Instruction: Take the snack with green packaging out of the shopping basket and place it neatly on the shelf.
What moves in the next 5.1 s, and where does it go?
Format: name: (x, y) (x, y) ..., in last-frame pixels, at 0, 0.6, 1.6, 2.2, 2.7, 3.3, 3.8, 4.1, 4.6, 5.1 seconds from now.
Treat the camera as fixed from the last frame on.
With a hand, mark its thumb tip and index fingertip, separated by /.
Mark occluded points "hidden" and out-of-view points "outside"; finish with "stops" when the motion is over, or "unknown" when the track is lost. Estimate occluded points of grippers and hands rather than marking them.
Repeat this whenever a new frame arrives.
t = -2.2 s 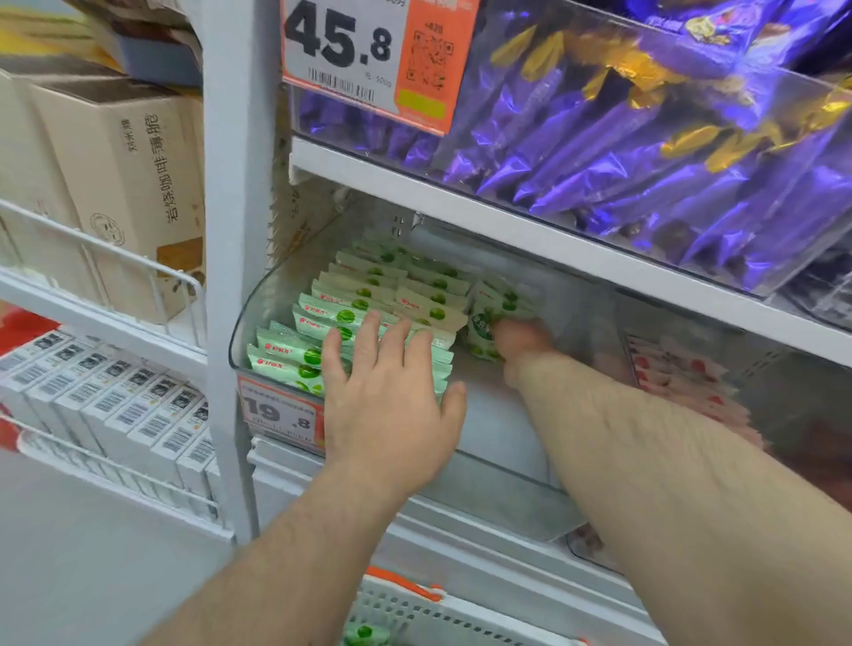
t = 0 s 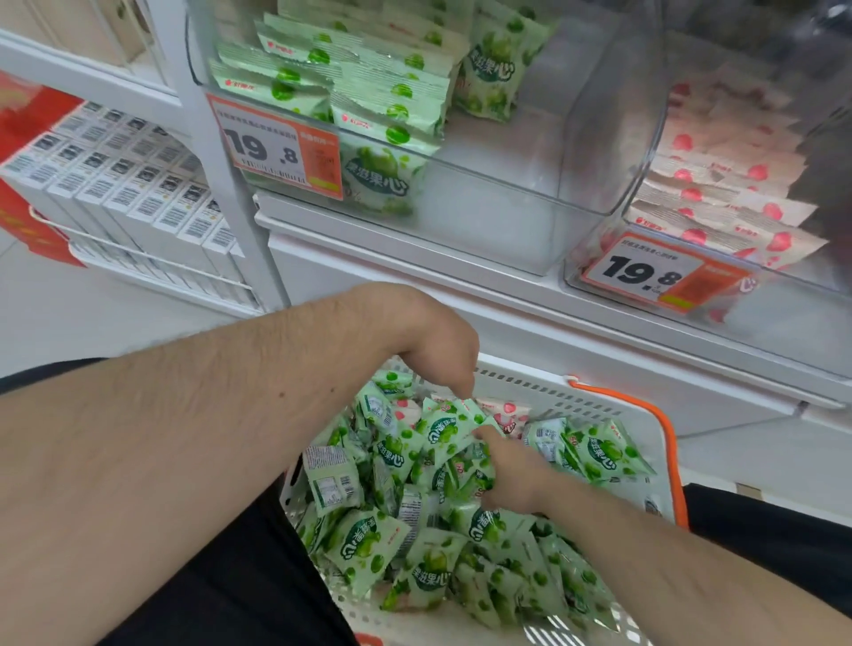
bunch of green snack packets: (459, 466) (495, 369) (498, 390) (486, 382) (531, 375) (527, 300) (543, 203) (524, 153) (524, 29) (499, 80)
left hand: (461, 396)/(445, 379) (498, 383)/(497, 362) (496, 437)/(499, 389) (484, 425)/(486, 344) (532, 329)/(518, 319) (555, 322)/(560, 254) (577, 215)/(562, 149) (535, 163)/(536, 89) outside/(397, 2) (429, 48)/(426, 60)
right hand: (479, 506)/(476, 431) (487, 375)/(523, 278) (527, 359)/(517, 378) (525, 494)/(519, 479) (549, 321)/(557, 331) (531, 183)/(560, 205) (636, 46)/(552, 120) (518, 122)/(487, 124) (500, 6)/(529, 20) (477, 64)/(516, 74)

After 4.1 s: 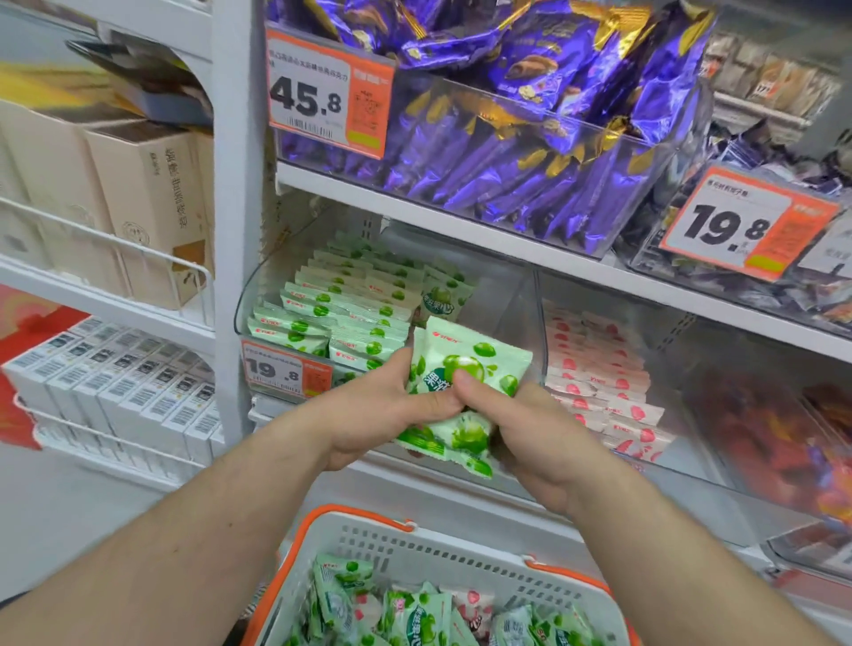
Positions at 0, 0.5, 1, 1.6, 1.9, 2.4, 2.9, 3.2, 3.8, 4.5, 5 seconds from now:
bunch of green snack packets: (459, 393) (456, 301) (444, 313) (441, 319) (437, 327) stops
bunch of green snack packets: hidden hidden hidden hidden hidden hidden hidden outside (468, 564) (475, 516) (446, 516)
left hand: (466, 403)/(463, 356) (386, 296)/(379, 297) (397, 319)/(395, 318) (401, 323)/(399, 328) (401, 323)/(399, 318) (441, 545)/(431, 537) (435, 586)/(407, 584) (435, 582)/(412, 573) (460, 611)/(466, 578) (461, 483)/(487, 517) (459, 549)/(456, 529)
right hand: (452, 387)/(435, 373) (440, 293)/(459, 295) (428, 306)/(455, 309) (413, 340)/(441, 324) (426, 352)/(438, 346) (486, 458)/(477, 456) outside outside (456, 544)/(461, 562) (506, 553)/(492, 535) (460, 576)/(469, 566)

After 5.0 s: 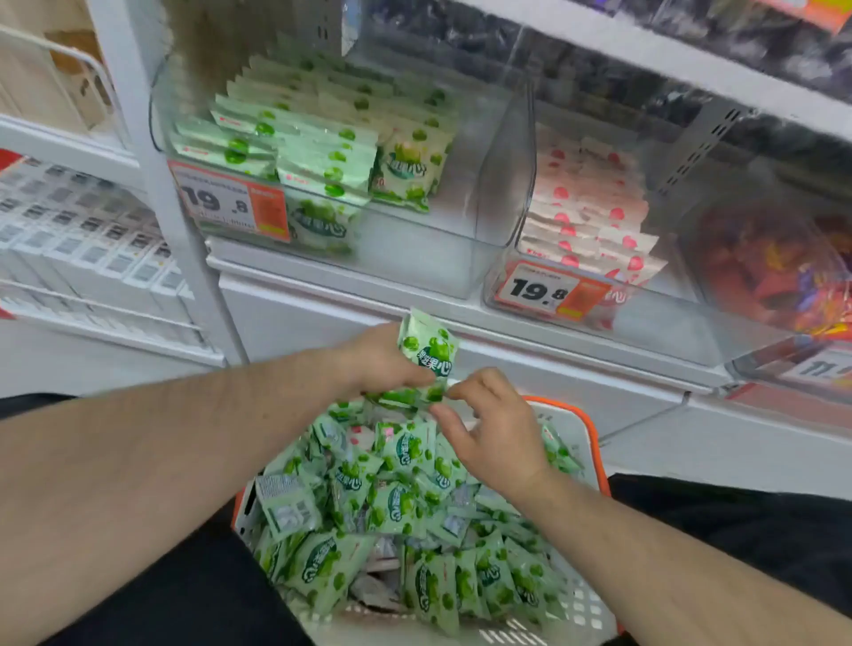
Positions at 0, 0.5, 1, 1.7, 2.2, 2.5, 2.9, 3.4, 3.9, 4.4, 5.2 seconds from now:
bunch of green snack packets: (423, 354) (423, 422) (415, 371) (435, 343) (414, 310) (443, 350) (438, 322) (427, 217) (288, 111) (276, 99) (319, 132)
green snack packet: hidden (430, 589) (478, 475) (537, 382) (506, 330) (472, 365) (450, 315) (434, 223) (452, 136) (404, 179) (411, 183)
left hand: (437, 382)/(434, 366) (405, 444)/(413, 416) (415, 386)/(453, 324) (446, 358)/(444, 349) (440, 302)/(438, 304) (425, 313)/(414, 320) (463, 355)/(471, 324) (445, 264)/(450, 194) (323, 151)/(303, 128) (314, 126)/(294, 106) (353, 169)/(341, 143)
right hand: (436, 401)/(447, 395) (438, 601)/(454, 577) (487, 477)/(511, 466) (508, 320)/(574, 355) (516, 325)/(578, 312) (466, 358)/(475, 316) (439, 298)/(445, 200) (423, 259)/(440, 223) (425, 142)/(453, 135) (385, 185)/(400, 183) (397, 173)/(416, 174)

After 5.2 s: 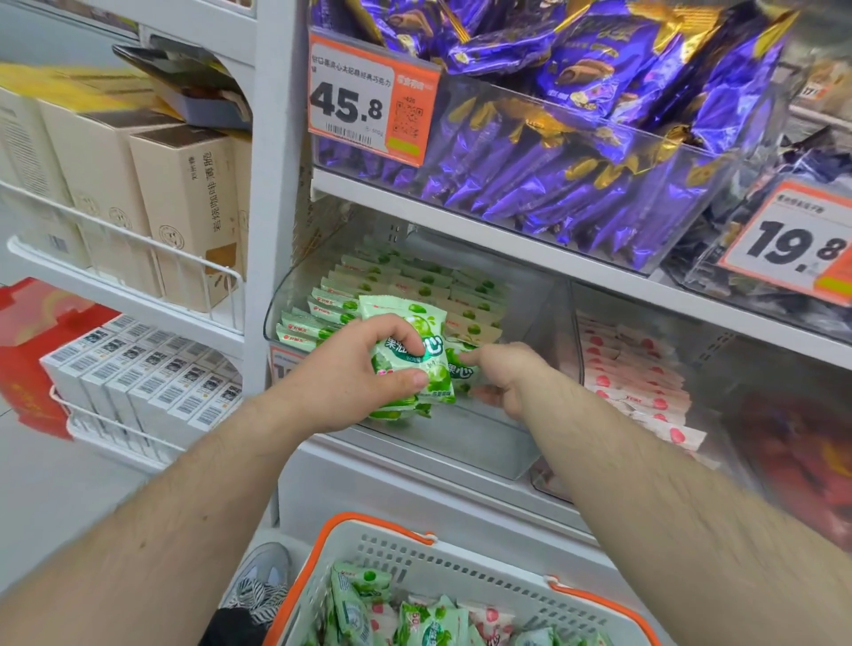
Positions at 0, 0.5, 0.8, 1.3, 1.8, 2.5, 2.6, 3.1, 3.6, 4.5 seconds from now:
bunch of green snack packets: (407, 346) (458, 381) (480, 361) (455, 365) stops
bunch of green snack packets: hidden hidden hidden hidden hidden outside outside outside (471, 563) (485, 465)
left hand: (429, 373)/(423, 354) (456, 432)/(483, 317) (421, 350)/(389, 262) (423, 354)/(408, 303) (469, 440)/(475, 434) (435, 596)/(423, 578) (435, 595)/(427, 572) (442, 612)/(437, 546) (471, 508)/(455, 520) (480, 486)/(497, 454)
right hand: (455, 352)/(470, 350) (452, 383)/(465, 388) (482, 369)/(490, 362) (435, 383)/(451, 376) (454, 384)/(471, 383) outside outside outside/(422, 615) (477, 592)/(496, 500) (475, 457)/(532, 388)

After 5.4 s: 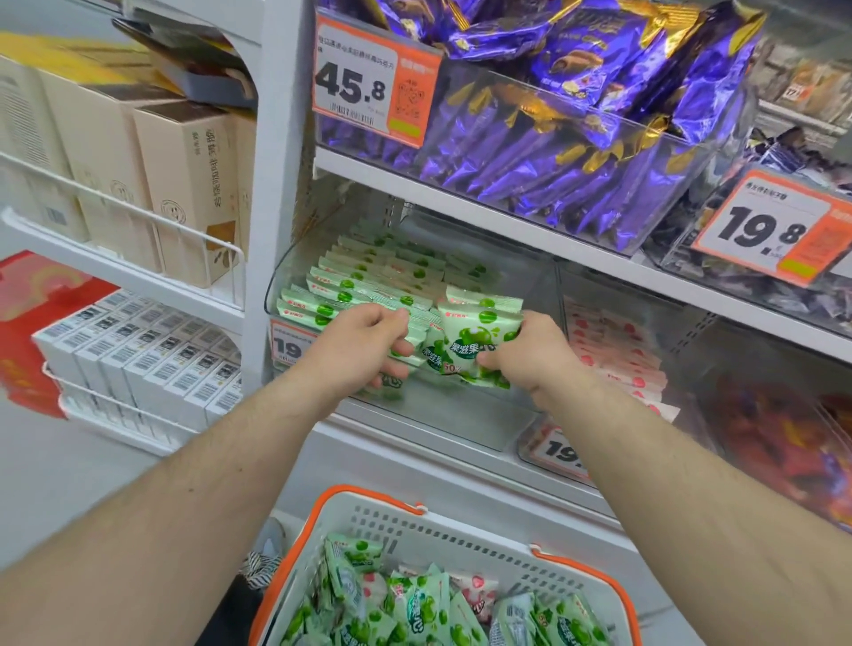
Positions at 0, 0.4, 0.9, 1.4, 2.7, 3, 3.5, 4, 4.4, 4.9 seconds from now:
bunch of green snack packets: (477, 340) (440, 377) (442, 384) (452, 379) (452, 379) (452, 379) hidden hidden hidden hidden
green snack packet: hidden hidden hidden (358, 622) (472, 421) (515, 319) (454, 364) (441, 385) (446, 383) (459, 397)
left hand: (404, 308)/(408, 332) (419, 352)/(416, 367) (430, 435)/(424, 440) (398, 552)/(380, 545) (466, 439)/(450, 433) (439, 323)/(443, 317) (417, 331)/(428, 339) (426, 331)/(440, 331) (432, 349)/(430, 350) (460, 369)/(461, 361)
right hand: (471, 362)/(482, 336) (445, 394)/(458, 398) (441, 386)/(455, 389) outside/(357, 643) (471, 434)/(481, 420) (518, 328)/(534, 320) (460, 375)/(481, 359) (446, 370)/(452, 374) (448, 378)/(457, 378) (478, 360)/(485, 344)

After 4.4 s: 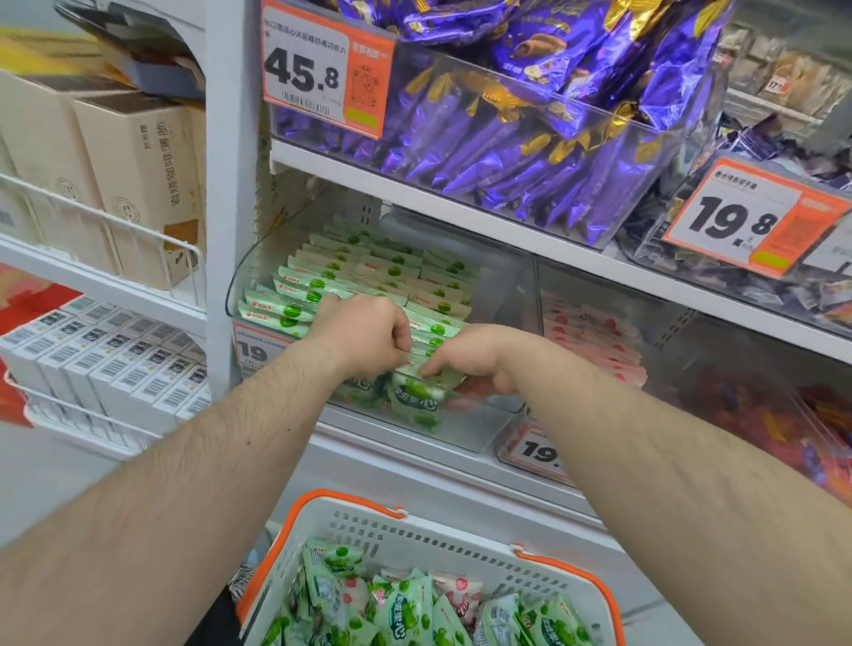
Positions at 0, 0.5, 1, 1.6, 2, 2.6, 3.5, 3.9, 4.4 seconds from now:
green snack packet: (421, 384) (433, 398) (422, 383) stops
bunch of green snack packets: hidden hidden (328, 579) (333, 570) (427, 549) (465, 490) (495, 479) (469, 483) (475, 503)
left hand: (404, 350)/(402, 350) (430, 370)/(431, 362) (380, 504)/(375, 481) (380, 492)/(375, 478) (404, 570)/(386, 547) (423, 492)/(442, 465) (451, 496)/(470, 459) (495, 512)/(484, 467) (482, 526)/(486, 403)
right hand: (421, 379)/(431, 379) (450, 359)/(458, 343) (314, 630)/(341, 578) (334, 593)/(339, 591) (427, 578)/(433, 568) (527, 495)/(509, 493) (561, 460)/(531, 445) (495, 475)/(506, 465) (499, 493)/(489, 475)

